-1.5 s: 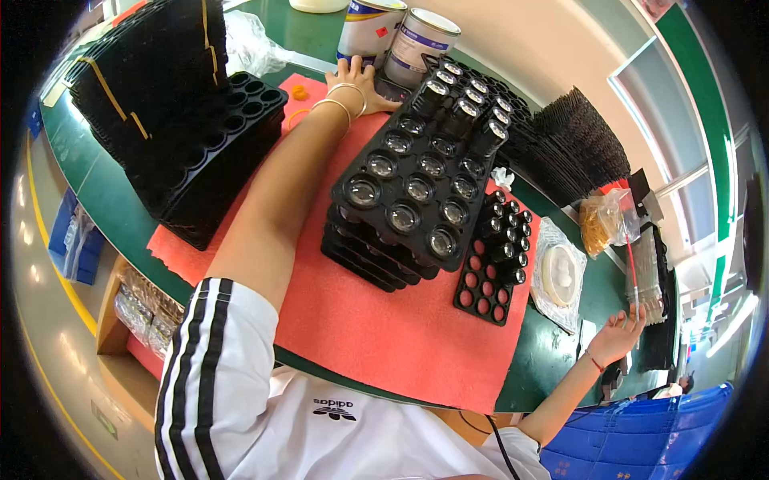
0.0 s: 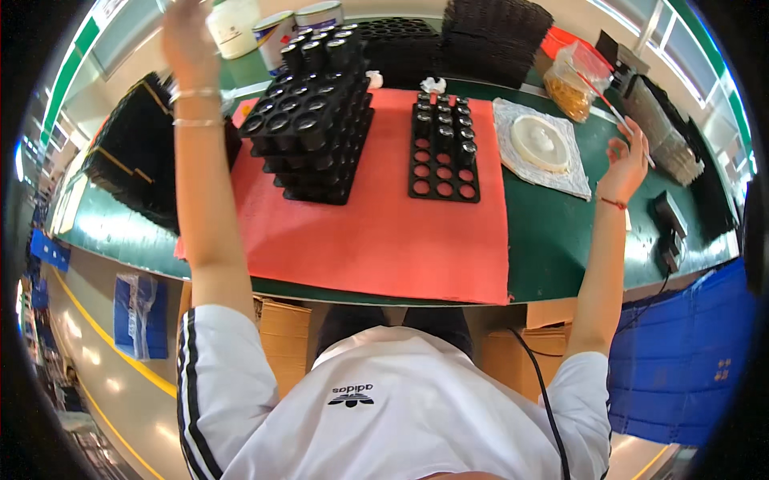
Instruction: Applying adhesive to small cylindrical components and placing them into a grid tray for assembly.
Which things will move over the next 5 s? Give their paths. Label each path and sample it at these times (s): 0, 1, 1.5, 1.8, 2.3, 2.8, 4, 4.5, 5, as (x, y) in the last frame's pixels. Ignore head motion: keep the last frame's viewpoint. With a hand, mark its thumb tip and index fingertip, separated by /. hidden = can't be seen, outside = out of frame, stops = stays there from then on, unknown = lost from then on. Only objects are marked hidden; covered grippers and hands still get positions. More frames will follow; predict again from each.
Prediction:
thin red-handled brush: (615, 114) (601, 87) (602, 144) (594, 140) (594, 128) (542, 166) (539, 146) (534, 160) (534, 157)
black cylindrical lens component: (445, 137) (445, 137) (407, 160) (413, 168) (425, 167) (428, 163) stops
left hand: (198, 8)/outside (456, 183)/(453, 138) (391, 152)/(400, 155) (407, 165)/(404, 154) (426, 177)/(426, 160) (433, 169)/(425, 163) (422, 160)/(432, 154) (429, 163)/(428, 163) (425, 163)/(430, 162)
right hand: (639, 132)/(629, 121) (653, 106)/(631, 94) (648, 144)/(624, 147) (635, 134)/(614, 138) (654, 129)/(639, 129) (629, 126)/(609, 136) (624, 130)/(601, 135) stops

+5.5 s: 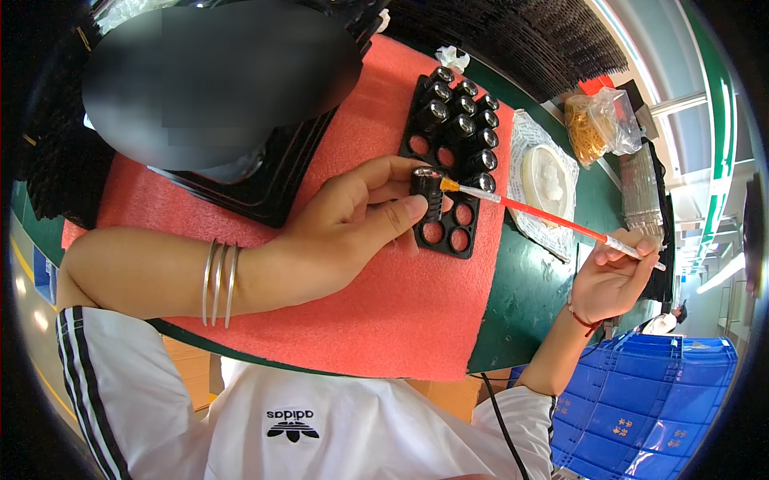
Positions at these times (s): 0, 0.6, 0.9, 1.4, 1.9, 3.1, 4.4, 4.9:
thin red-handled brush: (556, 220) (568, 208) (558, 208) (547, 209) (548, 212) (548, 216) (544, 220) (547, 213)
left hand: (426, 206)/(434, 186) (425, 200)/(430, 181) (431, 196)/(428, 185) (434, 195)/(424, 188) (426, 192)/(423, 187) (435, 207)/(422, 189) (439, 218)/(432, 190) (438, 217)/(431, 191)
right hand: (660, 259)/(640, 248) (658, 247)/(646, 244) (652, 253)/(643, 241) (646, 255)/(635, 241) (645, 252)/(633, 243) (646, 243)/(633, 242) (650, 234)/(630, 232) (649, 232)/(628, 227)

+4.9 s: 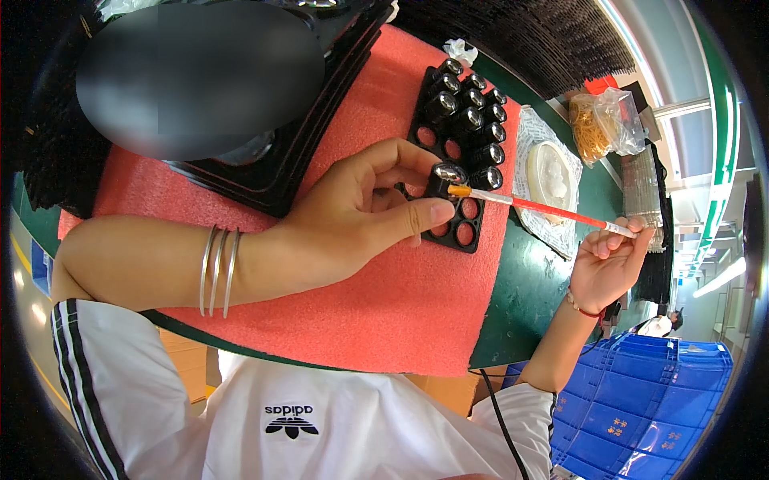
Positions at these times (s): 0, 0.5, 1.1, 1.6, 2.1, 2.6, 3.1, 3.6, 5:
thin red-handled brush: (552, 210) (567, 197) (640, 158) (641, 173) (641, 174) (638, 175) (636, 175) stops
black cylindrical lens component: (446, 186) (443, 181) (449, 227) outside outside outside stops
left hand: (448, 210)/(440, 184) (444, 197)/(446, 181) (436, 248)/(447, 212) outside outside outside outside outside outside
right hand: (653, 234)/(632, 228) (655, 235)/(639, 229) (653, 233)/(649, 208) (648, 233)/(643, 207) (646, 237)/(639, 210) (644, 237)/(635, 210) stops

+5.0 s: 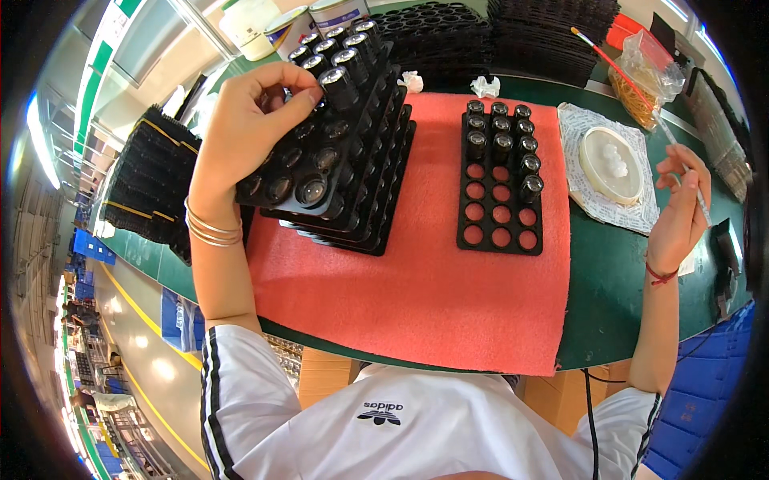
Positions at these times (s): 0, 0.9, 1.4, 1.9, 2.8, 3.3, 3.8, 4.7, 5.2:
thin red-handled brush: (654, 110) (673, 127) (684, 145) (677, 204) (667, 142) (597, 171) (599, 168) (633, 134) (635, 134)
black cylindrical lens component: (531, 188) (531, 188) (531, 188) (531, 188) (475, 183) (485, 184) (487, 184) (526, 339) (310, 90)
left hand: (314, 94)/(312, 92) (488, 290)/(511, 226) (485, 307)/(519, 250) (488, 304)/(529, 237) (463, 192)/(470, 175) (491, 202)/(490, 181) (490, 202)/(490, 181) (467, 318)/(490, 282) (315, 109)/(309, 82)
right hand: (693, 175)/(674, 150) (699, 171)/(681, 145) (703, 176)/(685, 148) (713, 222)/(690, 207) (734, 174)/(716, 165) (701, 168)/(685, 171) (698, 167)/(678, 164) (707, 159)/(694, 156) (706, 161)/(693, 158)

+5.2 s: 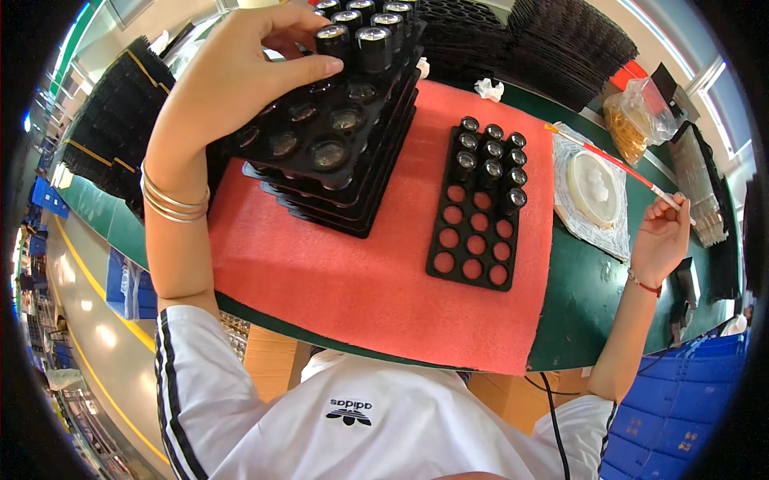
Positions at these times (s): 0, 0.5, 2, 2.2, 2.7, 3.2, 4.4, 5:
thin red-handled brush: (625, 167) (629, 167) (660, 225) (663, 203) (636, 164) (593, 189) (630, 158) (633, 158)
black cylindrical lens component: (514, 200) (514, 200) (514, 200) (508, 194) (495, 180) (487, 176) (518, 283) (291, 48)
left hand: (336, 66)/(333, 36) (345, 64)/(322, 42) (486, 272)/(515, 218) (487, 270)/(516, 213) (488, 200)/(488, 180) (491, 190)/(493, 175) (501, 306)/(522, 272) (286, 65)/(281, 40)
right hand: (687, 206)/(676, 200) (691, 214)/(679, 204) (701, 239)/(676, 228) (719, 238)/(699, 221) (702, 213)/(688, 205) (689, 210)/(673, 205) (693, 207)/(682, 198) (693, 210)/(683, 198)

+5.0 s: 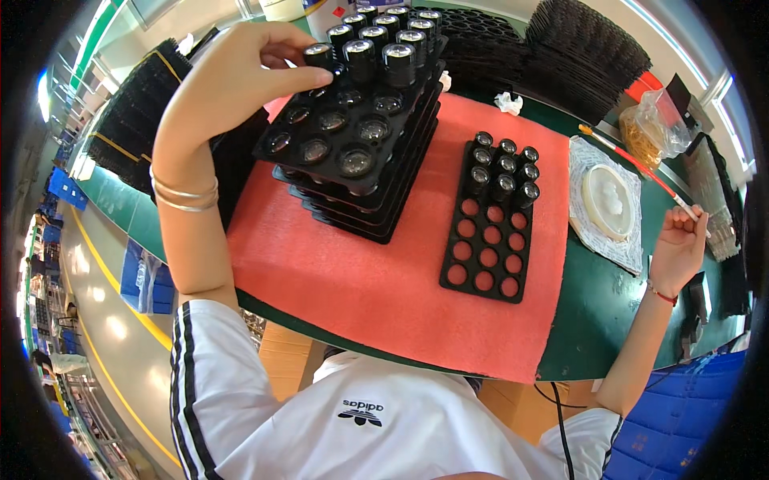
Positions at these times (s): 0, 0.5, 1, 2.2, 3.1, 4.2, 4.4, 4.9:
thin red-handled brush: (645, 170) (645, 174) (650, 163) (669, 206) (612, 213) (638, 177) (639, 176) (646, 176)
black cylindrical lens component: (477, 180) (477, 180) (477, 180) (503, 212) (502, 208) (385, 79) stops
left hand: (316, 76)/(311, 52) (326, 77)/(315, 52) (475, 314)/(490, 218) (502, 231)/(508, 192) (506, 222)/(510, 200) (387, 107)/(367, 66) (382, 107)/(359, 71) (370, 102)/(353, 67)
right hand: (704, 221)/(694, 209) (702, 223)/(692, 210) (707, 222)/(695, 205) (728, 246)/(714, 235) (706, 230)/(686, 224) (710, 227)/(694, 214) stops

